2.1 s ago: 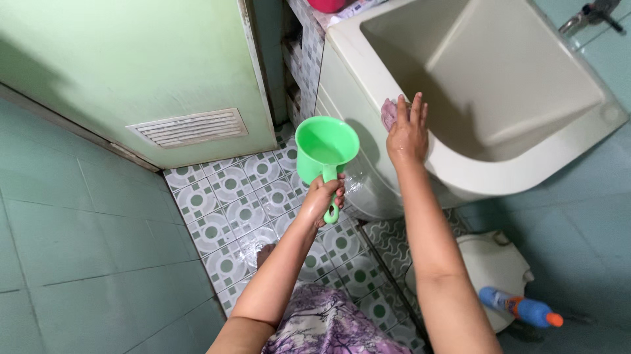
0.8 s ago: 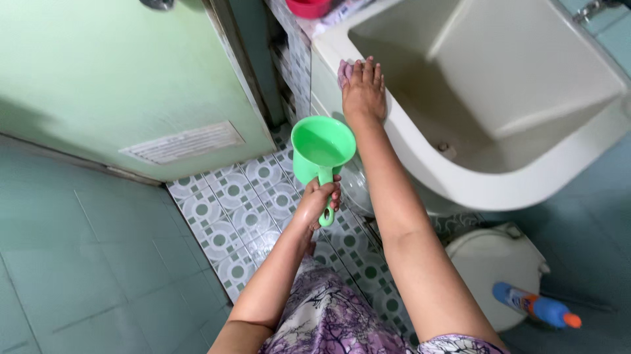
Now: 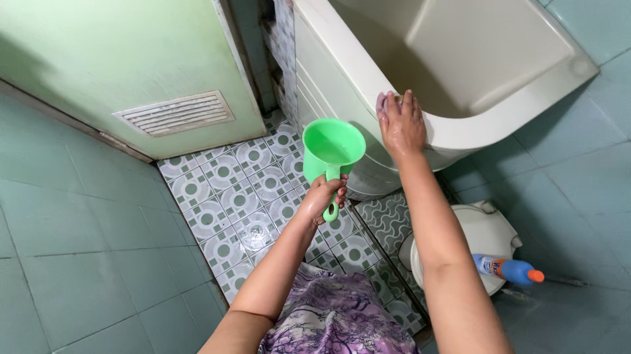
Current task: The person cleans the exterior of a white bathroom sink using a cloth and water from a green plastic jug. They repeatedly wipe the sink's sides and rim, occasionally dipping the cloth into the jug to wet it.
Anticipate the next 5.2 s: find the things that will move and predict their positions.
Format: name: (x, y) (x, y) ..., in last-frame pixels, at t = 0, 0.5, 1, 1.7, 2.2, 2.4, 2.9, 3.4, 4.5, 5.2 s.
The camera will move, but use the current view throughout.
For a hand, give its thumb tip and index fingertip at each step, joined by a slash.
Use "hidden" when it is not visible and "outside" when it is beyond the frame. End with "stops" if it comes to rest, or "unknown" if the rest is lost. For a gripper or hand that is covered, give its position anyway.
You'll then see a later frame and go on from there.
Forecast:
green plastic jug: (332, 153) (312, 116) (285, 68) (297, 91) (337, 148) (345, 159) (335, 145) (300, 91) (311, 108) (341, 164)
small pink cloth: (386, 103) (342, 66) (303, 16) (319, 34) (375, 102) (388, 115) (368, 98) (324, 37) (326, 48) (374, 113)
left hand: (343, 181)/(346, 177) (325, 142)/(328, 139) (297, 95)/(301, 93) (309, 120)/(313, 116) (353, 178)/(355, 172) (362, 188)/(363, 182) (354, 173)/(355, 167) (319, 117)/(320, 114) (331, 134)/(332, 129) (363, 188)/(363, 183)
right hand: (380, 115)/(390, 92) (338, 78)/(348, 47) (302, 26)/outside (320, 49)/(325, 13) (374, 115)/(384, 81) (386, 129)/(398, 95) (366, 111)/(378, 77) (323, 50)/(334, 14) (329, 62)/(333, 27) (373, 127)/(383, 92)

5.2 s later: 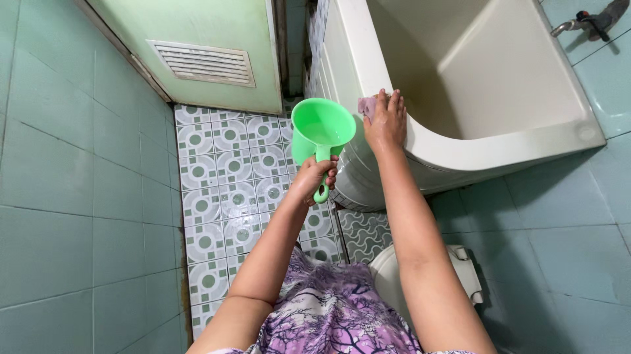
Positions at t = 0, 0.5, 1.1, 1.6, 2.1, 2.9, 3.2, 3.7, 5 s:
green plastic jug: (321, 134) (317, 117) (301, 53) (293, 48) (294, 98) (317, 135) (314, 123) (307, 74) (317, 92)
small pink cloth: (370, 105) (358, 81) (340, 13) outside (347, 29) (370, 97) (359, 80) (345, 30) (352, 52)
left hand: (333, 163)/(336, 159) (329, 145)/(331, 142) (312, 82)/(314, 80) (304, 78)/(306, 76) (304, 127)/(307, 124) (328, 163)/(331, 160) (326, 152)/(328, 149) (317, 103)/(320, 101) (324, 125)/(327, 122)
right hand: (365, 118)/(384, 88) (355, 92)/(374, 65) (338, 24)/outside (334, 11)/outside (337, 111)/(340, 95) (365, 106)/(380, 82) (356, 91)/(372, 66) (342, 42)/(358, 15) (352, 66)/(365, 34)

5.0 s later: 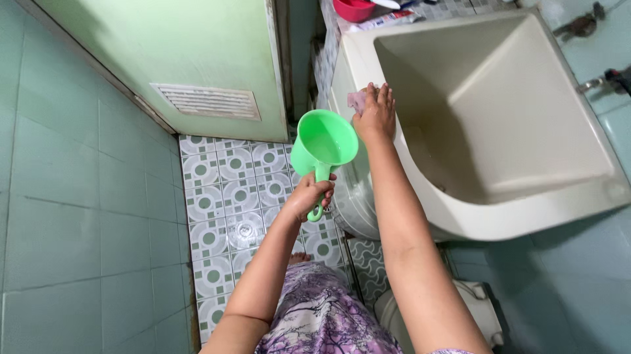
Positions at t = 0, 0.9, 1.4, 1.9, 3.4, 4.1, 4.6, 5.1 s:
green plastic jug: (323, 149) (335, 145) (316, 128) (315, 101) (338, 196) (322, 136) (309, 60) (304, 84)
small pink cloth: (359, 100) (375, 149) (361, 105) (348, 54) (380, 154) (368, 101) (355, 55) (352, 51)
left hand: (331, 184)/(333, 178) (354, 204)/(344, 198) (339, 165)/(337, 160) (329, 135)/(329, 132) (355, 232)/(354, 229) (340, 171)/(339, 168) (332, 119)/(321, 111) (325, 118)/(324, 115)
right hand: (358, 114)/(372, 83) (373, 159)/(387, 134) (363, 117)/(375, 90) (347, 68)/(359, 38) (376, 168)/(394, 139) (363, 116)/(382, 87) (348, 67)/(368, 42) (348, 62)/(365, 37)

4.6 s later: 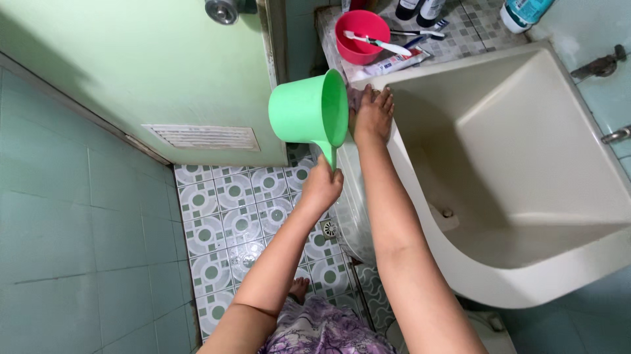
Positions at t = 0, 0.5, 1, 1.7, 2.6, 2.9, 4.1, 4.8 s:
green plastic jug: (312, 112) (308, 137) (322, 187) (346, 240) (317, 157) (318, 143) (349, 248) (336, 224)
small pink cloth: (358, 98) (355, 95) (367, 144) (390, 195) (357, 105) (356, 90) (392, 196) (380, 174)
left hand: (338, 171)/(327, 162) (331, 173)/(330, 166) (345, 222)/(343, 215) (369, 272)/(369, 267) (339, 191)/(338, 185) (339, 179)/(337, 173) (372, 285)/(371, 281) (359, 260)/(358, 255)
right hand: (352, 110)/(371, 85) (351, 106)/(368, 80) (364, 158)/(381, 129) (385, 209)/(404, 180) (353, 122)/(369, 93) (349, 105)/(369, 77) (387, 209)/(409, 182) (380, 187)/(396, 157)

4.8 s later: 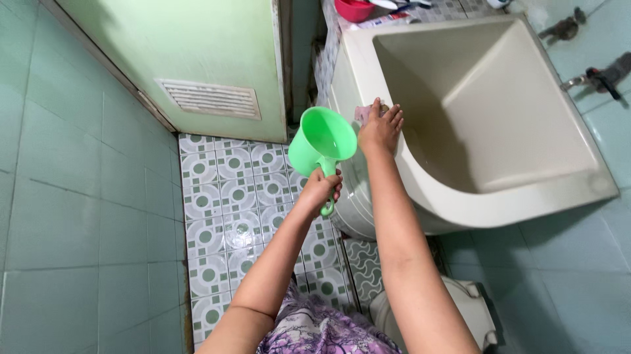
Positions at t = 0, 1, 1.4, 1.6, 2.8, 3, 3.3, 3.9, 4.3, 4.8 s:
green plastic jug: (322, 145) (311, 87) (312, 96) (314, 110) (327, 157) (323, 135) (318, 105) (314, 102) (312, 128) (325, 176)
small pink cloth: (365, 114) (346, 44) (346, 58) (351, 72) (368, 128) (362, 102) (355, 71) (346, 47) (356, 71) (371, 108)
left hand: (340, 176)/(340, 175) (326, 117)/(326, 118) (327, 128)/(327, 127) (331, 142)/(331, 142) (347, 190)/(346, 190) (341, 166)/(341, 165) (335, 135)/(335, 135) (329, 131)/(329, 130) (327, 157)/(327, 156) (339, 206)/(340, 204)
right hand: (364, 126)/(379, 98) (344, 56)/(357, 29) (349, 72)/(355, 41) (355, 86)/(360, 56) (367, 141)/(381, 113) (363, 117)/(374, 87) (354, 86)/(365, 57) (348, 57)/(349, 35) (349, 125)/(350, 106) (367, 163)/(366, 142)

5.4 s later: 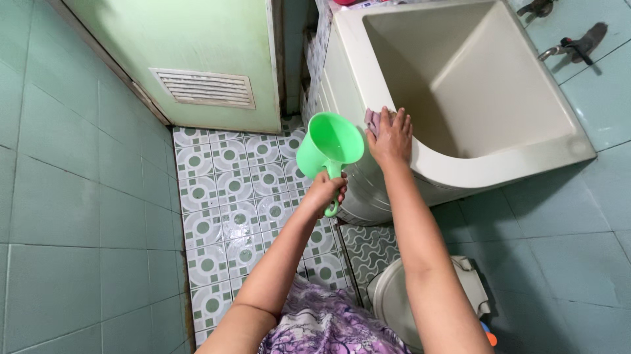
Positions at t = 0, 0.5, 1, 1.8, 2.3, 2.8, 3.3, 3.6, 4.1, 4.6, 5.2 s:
green plastic jug: (330, 148) (311, 101) (295, 28) (296, 47) (313, 108) (356, 176) (366, 205) (348, 191) (332, 148) (308, 99) (301, 97)
small pink cloth: (375, 120) (350, 66) (335, 26) (335, 20) (355, 74) (398, 140) (449, 170) (407, 156) (363, 105) (342, 52) (345, 24)
left hand: (345, 181)/(346, 179) (330, 133)/(328, 131) (316, 79)/(309, 75) (310, 78)/(311, 78) (325, 140)/(327, 136) (369, 212)/(368, 207) (378, 238)/(378, 233) (367, 220)/(366, 216) (351, 178)/(351, 175) (325, 127)/(326, 125) (314, 123)/(315, 122)
right hand: (367, 132)/(386, 107) (347, 76)/(361, 55) (333, 34)/(339, 12) (333, 30)/(345, 13) (354, 79)/(369, 66) (398, 149)/(412, 136) (444, 178)/(458, 167) (399, 168)/(413, 148) (363, 118)/(372, 89) (344, 64)/(350, 38) (327, 49)/(330, 31)

